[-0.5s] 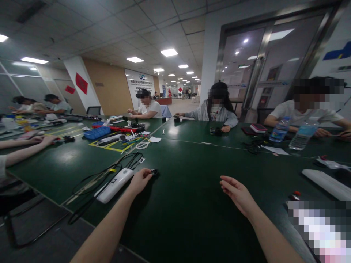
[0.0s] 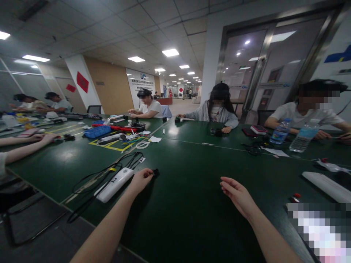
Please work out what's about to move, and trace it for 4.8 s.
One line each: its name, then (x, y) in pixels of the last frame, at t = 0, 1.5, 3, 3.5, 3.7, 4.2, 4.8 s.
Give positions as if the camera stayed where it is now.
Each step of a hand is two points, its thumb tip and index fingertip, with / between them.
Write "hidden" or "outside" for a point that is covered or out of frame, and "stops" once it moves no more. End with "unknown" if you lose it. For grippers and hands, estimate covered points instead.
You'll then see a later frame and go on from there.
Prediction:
small black device: (155, 172) (153, 172) (153, 174) (201, 186) (213, 191) (211, 192) (214, 194)
left hand: (153, 175)/(152, 175) (154, 175)/(151, 171) (152, 176)/(151, 170) (198, 190)/(200, 179) (209, 196)/(211, 186) (208, 195)/(207, 196) (207, 194)/(208, 195)
right hand: (224, 183)/(221, 178) (224, 183)/(221, 179) (224, 184)/(221, 179) (223, 185)/(221, 180) (221, 187)/(219, 182) (218, 197)/(213, 190) (214, 199)/(211, 193)

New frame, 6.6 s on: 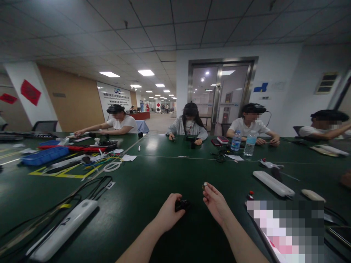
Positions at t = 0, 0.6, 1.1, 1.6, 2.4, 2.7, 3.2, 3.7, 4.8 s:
small black device: (182, 205) (181, 209) (181, 209) (181, 209) (178, 209) (164, 202) (120, 200) (120, 199) (122, 199)
tiny silver metal piece: (206, 184) (196, 194) (188, 203) (186, 202) (183, 204) (165, 196) hidden hidden hidden
left hand: (183, 211)/(182, 197) (184, 218)/(188, 210) (184, 219)/(187, 210) (182, 217)/(185, 210) (182, 221)/(183, 215) (163, 210)/(165, 206) (119, 202)/(117, 204) (118, 201)/(115, 207) (123, 202)/(124, 198)
right hand: (206, 187)/(205, 184) (187, 206)/(185, 200) (188, 206)/(184, 197) (189, 206)/(185, 196) (186, 205)/(183, 207) (189, 200)/(186, 198) (191, 198)/(188, 197) (191, 198)/(188, 198) (190, 200)/(187, 199)

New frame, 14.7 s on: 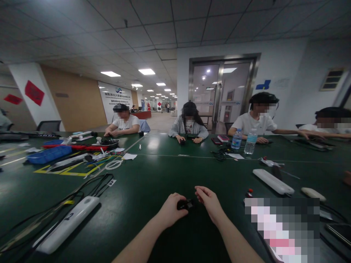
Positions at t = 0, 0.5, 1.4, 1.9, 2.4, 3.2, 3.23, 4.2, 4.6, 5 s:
tiny silver metal piece: (190, 205) (189, 207) (201, 194) (207, 187) (208, 186) (206, 186) stops
right hand: (198, 189)/(194, 188) (192, 199)/(189, 197) (189, 207)/(187, 203) (210, 183)/(207, 185) (210, 183)/(208, 185) (208, 183)/(207, 184) stops

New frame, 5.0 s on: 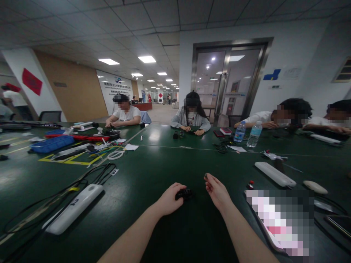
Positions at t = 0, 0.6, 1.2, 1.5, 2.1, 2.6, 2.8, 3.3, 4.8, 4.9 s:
small black device: (184, 194) (184, 193) (181, 193) (180, 192) (182, 189) (179, 192) (154, 186) (123, 184) (123, 188) (123, 188)
tiny silver metal piece: (206, 178) (205, 178) (205, 179) (195, 181) (185, 186) (182, 191) (156, 186) (123, 181) (125, 187) (125, 186)
left hand: (182, 200)/(188, 188) (185, 198)/(188, 187) (179, 197)/(183, 184) (179, 196)/(184, 186) (186, 190)/(187, 188) (181, 195)/(183, 191) (155, 189)/(158, 186) (125, 184)/(125, 182) (125, 192)/(127, 186) (125, 193)/(126, 184)
right hand: (208, 175)/(208, 175) (208, 175)/(207, 175) (208, 175)/(206, 175) (197, 180)/(194, 177) (187, 188)/(184, 184) (194, 182)/(190, 182) stops

